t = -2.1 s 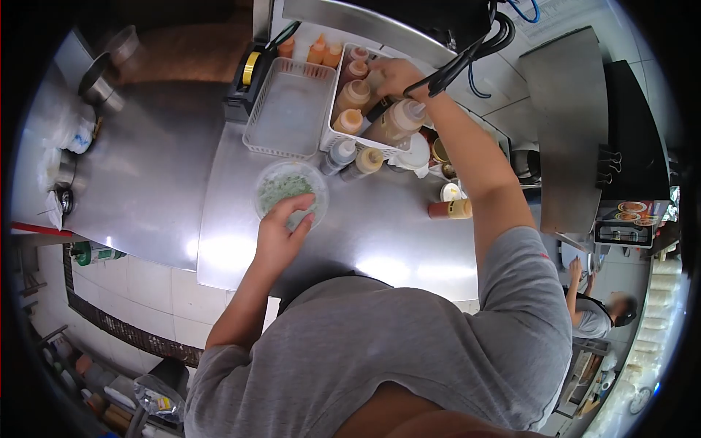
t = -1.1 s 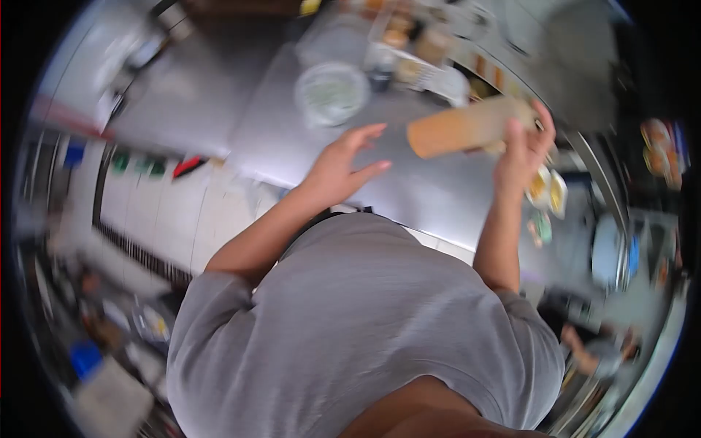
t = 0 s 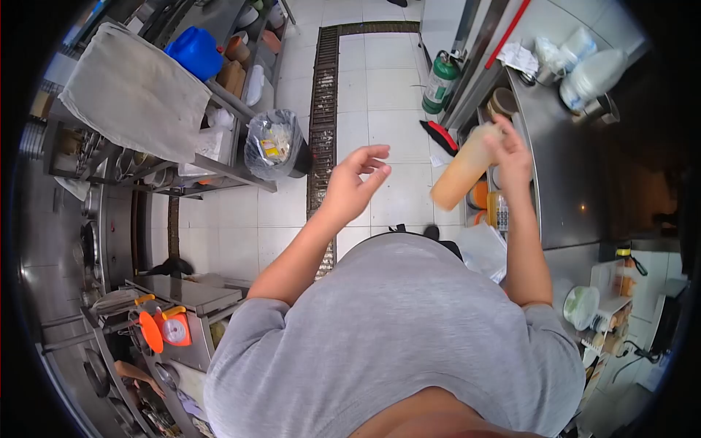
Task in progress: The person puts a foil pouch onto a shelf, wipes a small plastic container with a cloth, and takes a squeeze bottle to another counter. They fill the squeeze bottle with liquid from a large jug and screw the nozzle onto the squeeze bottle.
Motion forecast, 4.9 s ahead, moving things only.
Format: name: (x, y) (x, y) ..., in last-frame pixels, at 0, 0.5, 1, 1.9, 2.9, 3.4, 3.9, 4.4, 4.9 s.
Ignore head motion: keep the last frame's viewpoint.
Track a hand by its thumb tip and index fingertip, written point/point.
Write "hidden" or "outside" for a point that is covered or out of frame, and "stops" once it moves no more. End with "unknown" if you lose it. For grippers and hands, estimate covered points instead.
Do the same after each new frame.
translucent squeeze bottle with orange sauce: (464, 168) outside outside outside (214, 10) stops
clear squeeze bottle nozzle cap: (493, 131) outside outside outside (229, 10) stops
large translucent plastic jug: hidden hidden hidden hidden hidden hidden (278, 7) (297, 15) outside
red jug cap: hidden hidden hidden hidden hidden hidden hidden (288, 22) outside
left hand: (387, 169)/(386, 152) (366, 51)/(354, 34) outside outside outside stops
right hand: (487, 136)/(494, 118) (392, 6)/outside outside outside (285, 0)/outside (272, 15)/(269, 16) (272, 9)/(272, 11) (294, 20)/(296, 20) outside

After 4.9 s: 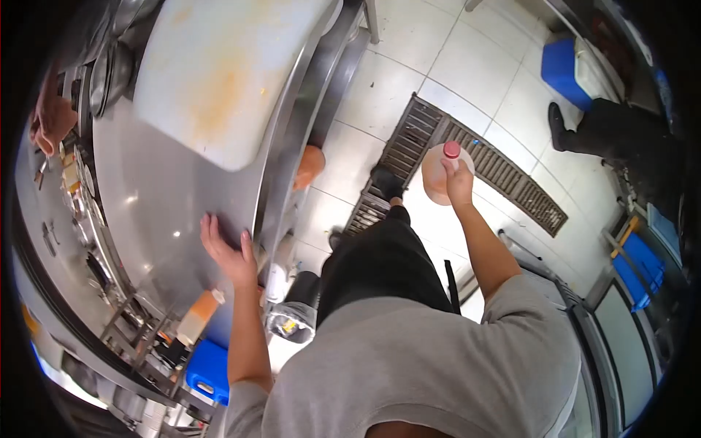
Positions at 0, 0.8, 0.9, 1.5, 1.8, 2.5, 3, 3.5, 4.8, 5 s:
large translucent plastic jug: (446, 174) (262, 378) (243, 388) (217, 391) (216, 396) (219, 368) (212, 370) stops
red jug cap: (451, 149) (305, 276) (281, 297) (176, 383) (179, 405) (233, 353) (224, 360) stops
left hand: (242, 229)/(213, 216) (229, 386)/(219, 386) (215, 393)/(202, 396) (170, 383)/(160, 373) (187, 408)/(180, 402) (223, 364)/(211, 333) (205, 371)/(207, 345) stops
right hand: (443, 157)/(448, 159) (239, 377)/(239, 358) (217, 387)/(216, 368) (197, 394)/(195, 379) (192, 398)/(192, 386) (195, 363)/(186, 345) (191, 355)/(182, 341) (192, 363)/(180, 350) (192, 359)/(178, 344) (193, 359)/(178, 344)

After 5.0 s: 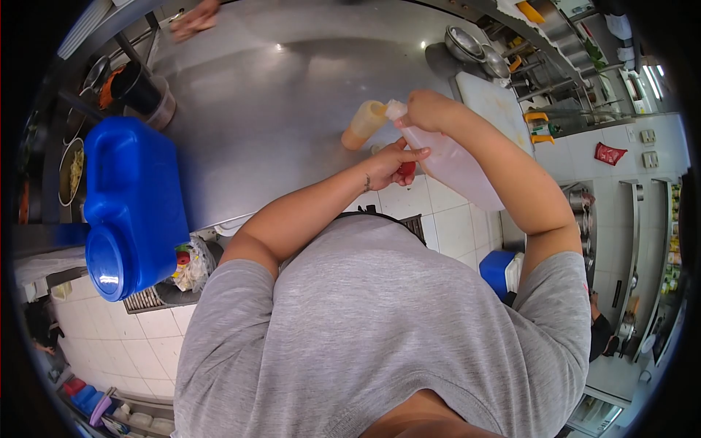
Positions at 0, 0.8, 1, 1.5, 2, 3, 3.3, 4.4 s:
large translucent plastic jug: (453, 164) (455, 164) (455, 163) (454, 164) (453, 164) (452, 164) (449, 164) (479, 227)
red jug cap: (406, 169) (409, 166) (409, 166) (406, 166) (406, 166) (404, 165) (404, 168) (487, 197)
left hand: (428, 151)/(424, 148) (430, 148)/(425, 147) (431, 148)/(426, 147) (430, 149)/(424, 147) (428, 149)/(423, 147) (427, 148)/(421, 148) (427, 151)/(420, 147) (490, 208)/(494, 190)
right hand: (395, 129)/(411, 112) (396, 127)/(416, 110) (396, 127)/(415, 110) (396, 127)/(413, 112) (394, 127)/(413, 112) (393, 127)/(412, 114) (394, 125)/(414, 115) (478, 208)/(480, 211)

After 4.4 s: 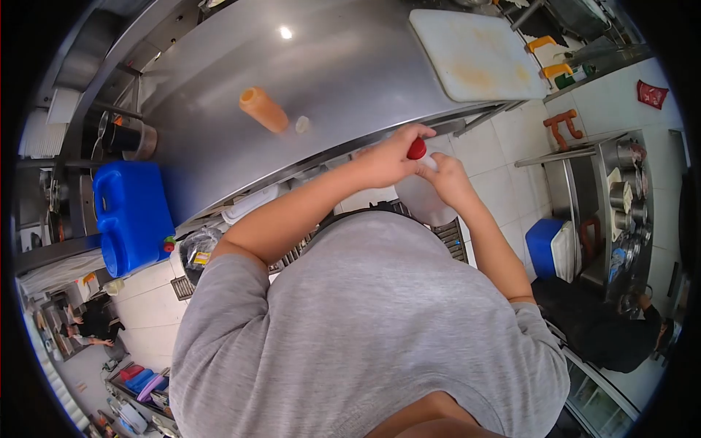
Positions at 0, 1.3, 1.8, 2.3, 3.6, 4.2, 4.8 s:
translucent squeeze bottle with orange sauce: (264, 111) (264, 111) (264, 111) (264, 111) (264, 111) (262, 108) (253, 177)
clear squeeze bottle nozzle cap: (302, 125) (302, 125) (302, 125) (302, 125) (302, 125) (304, 127) (239, 169)
large translucent plastic jug: (425, 193) (457, 185) (424, 171) hidden hidden hidden hidden
red jug cap: (416, 149) (451, 161) (421, 158) hidden hidden hidden hidden
left hand: (422, 164)/(429, 138) (453, 161)/(467, 125) (402, 107)/(398, 81) (399, 104)/(394, 87) (399, 103)/(396, 88) (275, 111)/(240, 100) (260, 189)/(232, 176)
right hand: (413, 166)/(430, 169) (450, 174)/(459, 181) (418, 168)/(418, 171) (411, 150)/(413, 152) (399, 185)/(395, 179) (310, 142)/(296, 128) (242, 185)/(222, 170)

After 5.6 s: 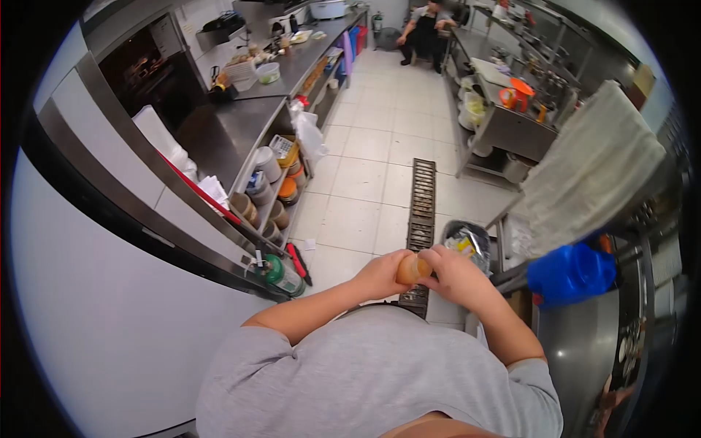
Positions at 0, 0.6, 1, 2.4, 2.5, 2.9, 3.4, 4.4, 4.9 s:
translucent squeeze bottle with orange sauce: (411, 269) (377, 142) (343, 102) (273, 59) (269, 57) (267, 47) (273, 42) (266, 47) (267, 51)
clear squeeze bottle nozzle cap: (421, 266) (377, 120) hidden (272, 43) (269, 40) (263, 34) (269, 27) (266, 27) (269, 39)
left hand: (413, 288)/(414, 257) (378, 144)/(375, 131) (349, 97)/(341, 91) (281, 50)/(271, 55) (277, 49)/(266, 53) (274, 40)/(265, 42) (278, 35)/(273, 36) (273, 40)/(265, 42) (274, 44)/(266, 46)
right hand: (426, 280)/(423, 262) (386, 121)/(372, 115) (349, 82)/(340, 78) (277, 40)/(270, 42) (275, 38)/(267, 39) (268, 33)/(263, 34) (273, 25)/(269, 28) (269, 26)/(261, 28) (273, 37)/(266, 38)

